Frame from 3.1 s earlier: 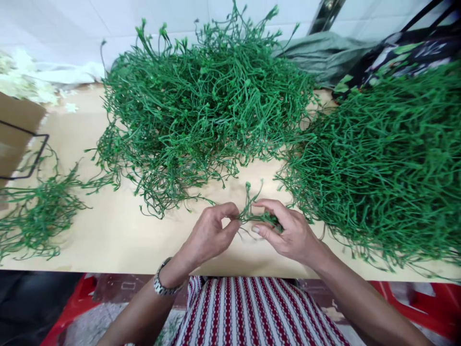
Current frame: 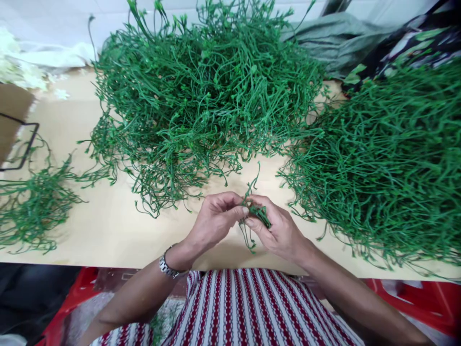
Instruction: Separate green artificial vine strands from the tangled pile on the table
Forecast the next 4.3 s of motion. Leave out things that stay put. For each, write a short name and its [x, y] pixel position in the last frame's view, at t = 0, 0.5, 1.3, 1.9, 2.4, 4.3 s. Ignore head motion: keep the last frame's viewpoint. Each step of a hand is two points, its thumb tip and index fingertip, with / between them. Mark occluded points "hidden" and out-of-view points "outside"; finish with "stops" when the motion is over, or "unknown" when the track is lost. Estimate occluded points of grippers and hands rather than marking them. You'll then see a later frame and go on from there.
small bunch of green vine strands: [254, 211] [255, 228] [257, 231] [257, 202] [256, 199] hidden
left hand: [250, 209]/[245, 215] [234, 225]/[238, 237] [232, 229]/[237, 240] [238, 203]/[235, 212] [245, 190]/[244, 198] unknown
right hand: [249, 218]/[246, 202] [264, 226]/[260, 235] [263, 224]/[261, 234] [256, 208]/[254, 213] [244, 202]/[250, 203] [167, 192]/[165, 195]

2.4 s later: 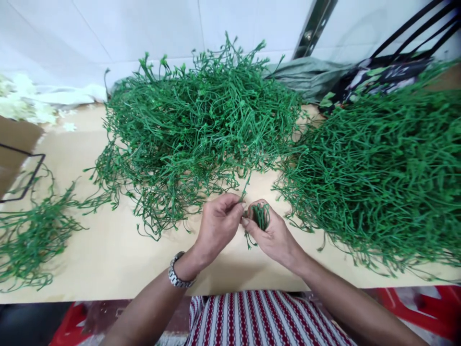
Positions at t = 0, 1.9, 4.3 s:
right hand: [244, 218]/[250, 218] [170, 212]/[168, 216] [332, 106]/[324, 107]

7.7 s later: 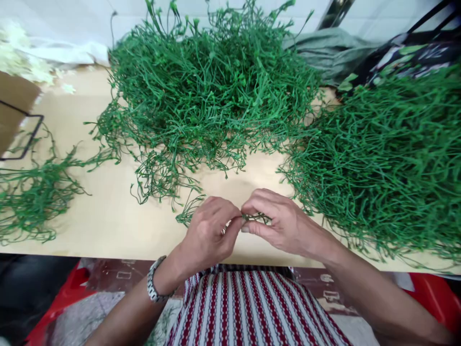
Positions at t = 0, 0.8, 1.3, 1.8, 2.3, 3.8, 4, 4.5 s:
small bunch of green vine strands: [254, 218] [249, 218] [249, 213] [253, 212] [254, 210] [247, 206] stops
left hand: [241, 219]/[243, 224] [242, 215]/[248, 213] [240, 213]/[240, 222] [241, 212]/[247, 205] [241, 207]/[246, 214] [237, 205]/[242, 205] [236, 204]/[238, 203] [244, 202]/[241, 194]
right hand: [243, 225]/[244, 220] [253, 216]/[254, 217] [246, 219]/[250, 216] [261, 207]/[260, 209] [257, 210]/[253, 209] [246, 209]/[238, 201] [246, 208]/[243, 201] [246, 205]/[242, 204]

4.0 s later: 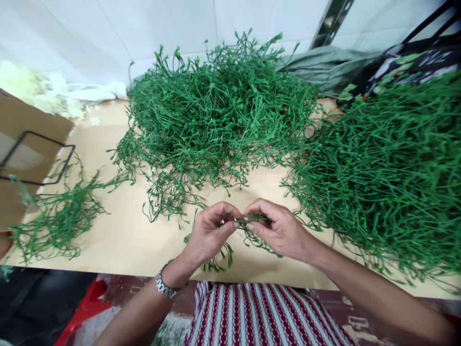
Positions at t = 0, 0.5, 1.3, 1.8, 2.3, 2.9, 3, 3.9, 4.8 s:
small bunch of green vine strands: [249, 224] [251, 225] [246, 241] [241, 244] [233, 243] [231, 240] [231, 235] [235, 240] [237, 221]
left hand: [238, 222]/[240, 220] [246, 220]/[243, 212] [242, 228]/[244, 235] [244, 224]/[241, 232] [244, 230]/[227, 242] [244, 225]/[227, 240] [238, 218]/[226, 234] [229, 230]/[224, 242] [234, 222]/[238, 227]
right hand: [249, 226]/[245, 218] [248, 222]/[245, 221] [251, 229]/[257, 235] [248, 221]/[251, 230] [244, 226]/[256, 234] [245, 216]/[252, 228] [237, 212]/[245, 223] [280, 204]/[286, 214] [240, 223]/[237, 221]

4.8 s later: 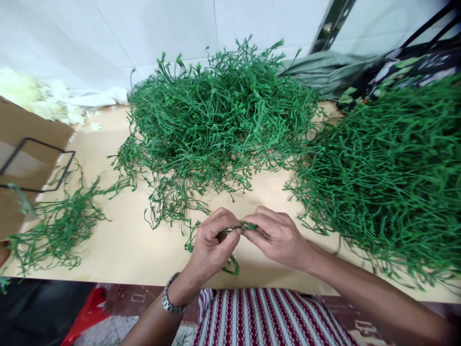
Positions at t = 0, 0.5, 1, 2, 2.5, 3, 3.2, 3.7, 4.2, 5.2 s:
small bunch of green vine strands: [243, 229] [254, 265] [263, 268] [259, 246] [252, 224] [252, 233] [253, 235] [246, 233] [242, 226] [249, 226]
left hand: [240, 230]/[245, 235] [238, 267]/[237, 284] [255, 263]/[250, 283] [239, 258]/[237, 272] [224, 239]/[234, 245] [238, 262]/[244, 242] [241, 242]/[246, 237] [240, 227]/[237, 228] [242, 229]/[238, 225] [245, 223]/[239, 220]
right hand: [246, 231]/[243, 228] [268, 264]/[268, 272] [281, 273]/[282, 278] [272, 254]/[275, 265] [287, 205]/[281, 200] [260, 230]/[251, 228] [258, 234]/[248, 232] [254, 236]/[244, 229] [247, 240]/[240, 222] [246, 232]/[246, 224]

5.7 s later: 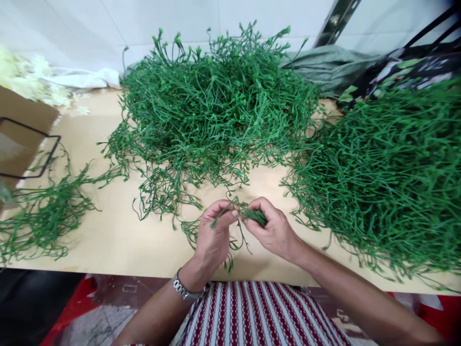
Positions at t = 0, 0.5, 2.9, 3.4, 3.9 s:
small bunch of green vine strands: [246, 214] [240, 222] outside hidden hidden
right hand: [248, 220]/[246, 215] [245, 232]/[243, 235] outside unknown

